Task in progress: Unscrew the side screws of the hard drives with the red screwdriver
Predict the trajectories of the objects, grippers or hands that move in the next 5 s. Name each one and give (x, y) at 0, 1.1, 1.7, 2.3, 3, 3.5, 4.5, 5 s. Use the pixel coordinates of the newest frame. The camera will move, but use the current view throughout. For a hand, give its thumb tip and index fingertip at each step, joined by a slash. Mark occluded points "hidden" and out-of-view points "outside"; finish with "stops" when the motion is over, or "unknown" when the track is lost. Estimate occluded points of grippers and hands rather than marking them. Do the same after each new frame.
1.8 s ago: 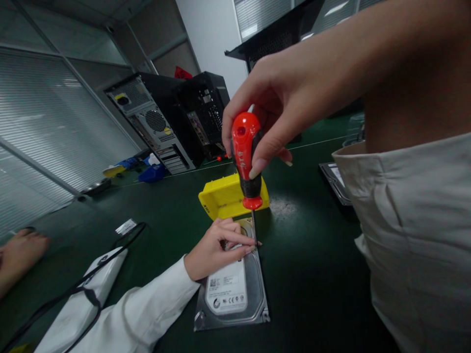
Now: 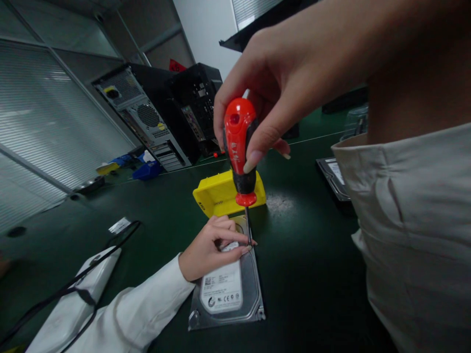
left hand: (250, 248)/(255, 244) (248, 245)/(253, 243) (248, 246)/(253, 244) (248, 245)/(252, 247) (246, 246)/(252, 246) (248, 249)/(250, 249) stops
right hand: (251, 164)/(232, 146) (262, 161)/(233, 148) (264, 163)/(232, 145) (226, 142)/(226, 151) (263, 160)/(234, 139) (261, 154)/(232, 141) (257, 163)/(229, 143) (255, 163)/(231, 141)

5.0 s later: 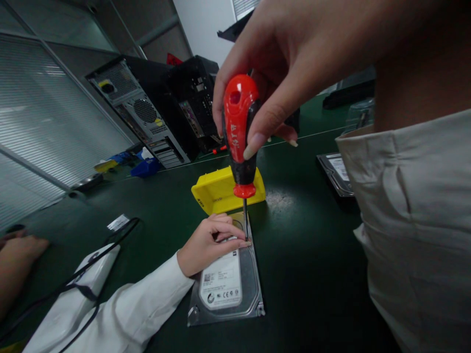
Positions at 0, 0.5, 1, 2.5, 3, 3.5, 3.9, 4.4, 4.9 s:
red and black screwdriver: (243, 157) (244, 153) (248, 155) (247, 152) (236, 139) (239, 138) (241, 139) (239, 144) (240, 150)
left hand: (247, 242)/(247, 244) (244, 242)/(241, 245) (245, 243)/(243, 246) (245, 248)/(246, 241) (242, 237)/(236, 232) (236, 232)/(234, 228) (236, 231)/(234, 227) (246, 237)/(242, 235) (248, 239)/(244, 237)
right hand: (254, 153)/(230, 133) (256, 145)/(229, 132) (260, 134)/(228, 125) (258, 134)/(229, 122) (242, 120)/(223, 113) (248, 124)/(227, 114) (252, 127)/(230, 115) (248, 136)/(231, 120) (246, 149)/(230, 130)

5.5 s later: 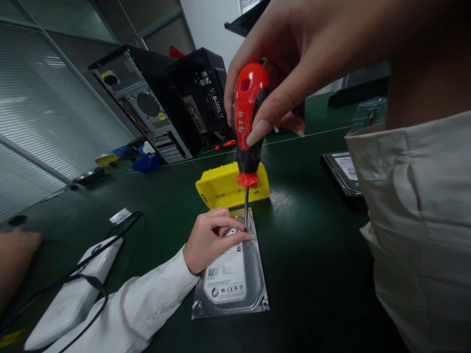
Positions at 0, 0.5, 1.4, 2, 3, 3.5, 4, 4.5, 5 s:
red and black screwdriver: (249, 147) (249, 147) (249, 150) (251, 154) (250, 154) (247, 151) (251, 152) (253, 156) (258, 154)
left hand: (251, 234)/(247, 231) (251, 234)/(245, 233) (254, 236)/(249, 233) (261, 239)/(258, 238) (269, 277)/(273, 230) (269, 269)/(270, 232) (270, 276)/(269, 234) stops
right hand: (259, 134)/(234, 111) (258, 132)/(233, 109) (261, 142)/(233, 117) (266, 143)/(238, 118) (222, 147)/(230, 133) (214, 147)/(225, 129) (218, 110)/(213, 136) (217, 116)/(217, 133) (213, 134)/(229, 136)

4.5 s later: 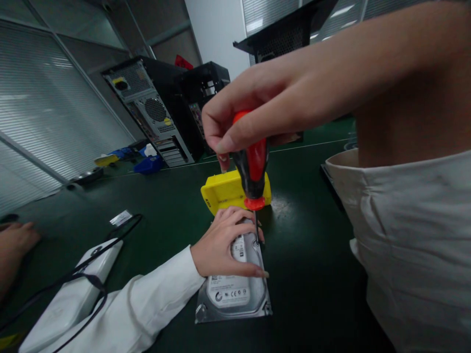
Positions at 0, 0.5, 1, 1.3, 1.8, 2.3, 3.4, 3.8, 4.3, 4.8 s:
red and black screwdriver: (252, 177) (256, 176) (247, 177) (241, 180) (237, 173) (256, 177) (244, 184) (242, 176) (235, 177) (245, 169)
left hand: (264, 283)/(263, 243) (265, 283)/(263, 243) (263, 281)/(262, 242) (265, 284)/(263, 242) (272, 286)/(269, 242) (263, 285)/(261, 244) (275, 292)/(272, 247) (269, 285)/(267, 245) (269, 287)/(266, 245) (269, 284)/(266, 241)
right hand: (224, 147)/(222, 156) (221, 164)/(232, 157) (234, 174)/(218, 155) (245, 170)/(214, 164) (204, 173)/(213, 143) (259, 170)/(233, 154) (239, 176)/(212, 158) (222, 170)/(213, 160) (212, 162)/(197, 159) (195, 145)/(226, 147)

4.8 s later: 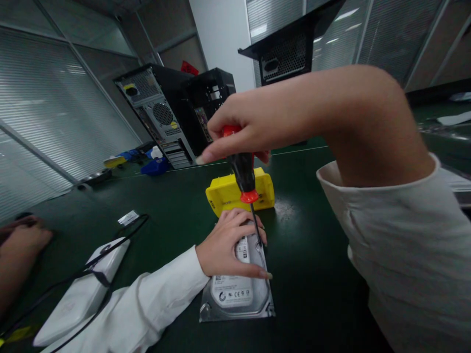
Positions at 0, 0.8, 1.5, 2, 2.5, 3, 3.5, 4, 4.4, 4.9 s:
red and black screwdriver: (245, 177) (241, 192) (261, 177) (253, 182) (249, 184) (245, 187) (237, 190) (238, 191) (238, 186) (238, 186)
left hand: (268, 285)/(266, 245) (264, 285)/(262, 244) (263, 285)/(262, 245) (260, 284)/(258, 246) (260, 281)/(259, 244) (258, 281)/(258, 245) (264, 286)/(263, 246) (265, 287)/(263, 247) (263, 283)/(262, 244) (267, 285)/(265, 245)
right hand: (200, 158)/(228, 156) (204, 193)/(224, 184) (221, 146)/(264, 148) (236, 176)/(241, 156) unknown

